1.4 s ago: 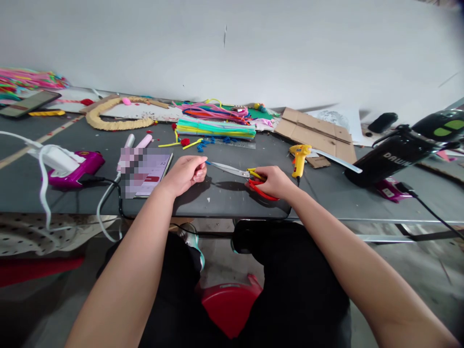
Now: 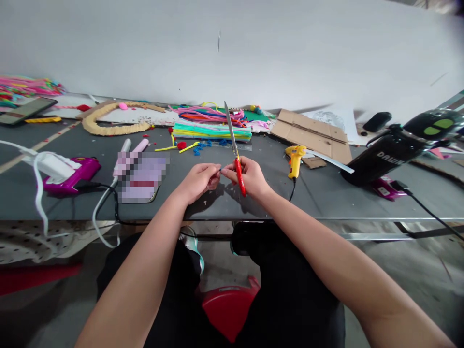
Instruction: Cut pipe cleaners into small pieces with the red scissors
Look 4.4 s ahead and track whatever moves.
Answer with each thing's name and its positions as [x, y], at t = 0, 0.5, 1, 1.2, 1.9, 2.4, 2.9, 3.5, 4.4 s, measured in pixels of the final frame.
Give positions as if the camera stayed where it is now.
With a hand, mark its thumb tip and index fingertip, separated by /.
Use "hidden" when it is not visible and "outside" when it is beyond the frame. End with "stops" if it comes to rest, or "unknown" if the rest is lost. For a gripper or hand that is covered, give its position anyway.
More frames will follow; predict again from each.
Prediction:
red and yellow handled scissors: [236, 155] [241, 155] [253, 170] [247, 173] stops
short blue pipe cleaner piece: [220, 170] [224, 172] [207, 162] stops
left hand: [224, 165]/[215, 178] [227, 168]/[224, 172] [207, 162]/[204, 167] stops
right hand: [221, 172]/[232, 170] [224, 169]/[237, 169] [252, 182]/[265, 180] [251, 183]/[260, 181] stops

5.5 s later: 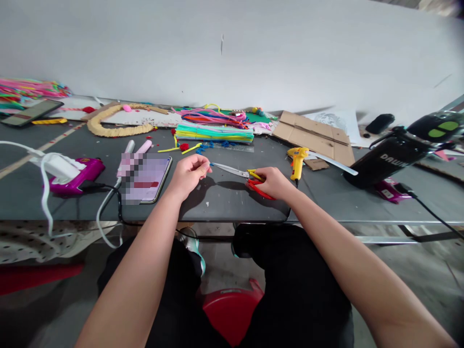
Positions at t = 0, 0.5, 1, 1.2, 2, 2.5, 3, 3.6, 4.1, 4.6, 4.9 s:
left hand: [212, 165]/[209, 167] [209, 163]/[206, 166] [207, 162]/[204, 171] [208, 163]/[204, 172] [210, 163]/[206, 173] [210, 163]/[206, 172] [211, 163]/[207, 172] [209, 163]/[206, 173] stops

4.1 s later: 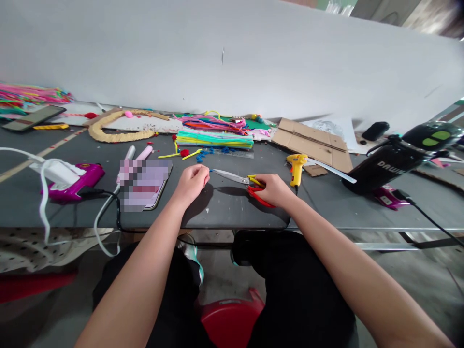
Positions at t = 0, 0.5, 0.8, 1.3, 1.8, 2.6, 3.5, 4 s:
short blue pipe cleaner piece: [212, 171] [212, 170] [212, 170] [212, 171] [213, 170] [210, 166] [195, 159] hidden
left hand: [208, 173]/[205, 182] [210, 170]/[205, 182] [211, 169]/[205, 182] [211, 169]/[205, 181] [212, 170]/[206, 182] [207, 168]/[204, 177] [192, 163]/[194, 161] [194, 165]/[197, 162]

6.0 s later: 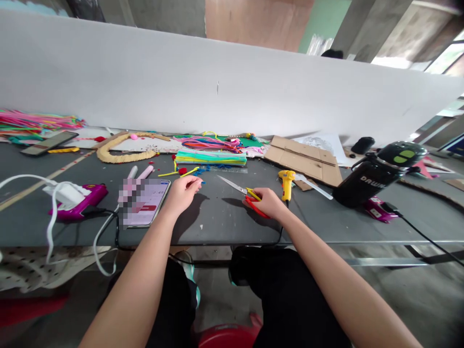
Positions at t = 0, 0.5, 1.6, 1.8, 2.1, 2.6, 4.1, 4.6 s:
short blue pipe cleaner piece: [203, 183] [210, 184] [211, 185] stops
left hand: [202, 182]/[203, 183] [207, 183]/[206, 188] [210, 185]/[207, 191] stops

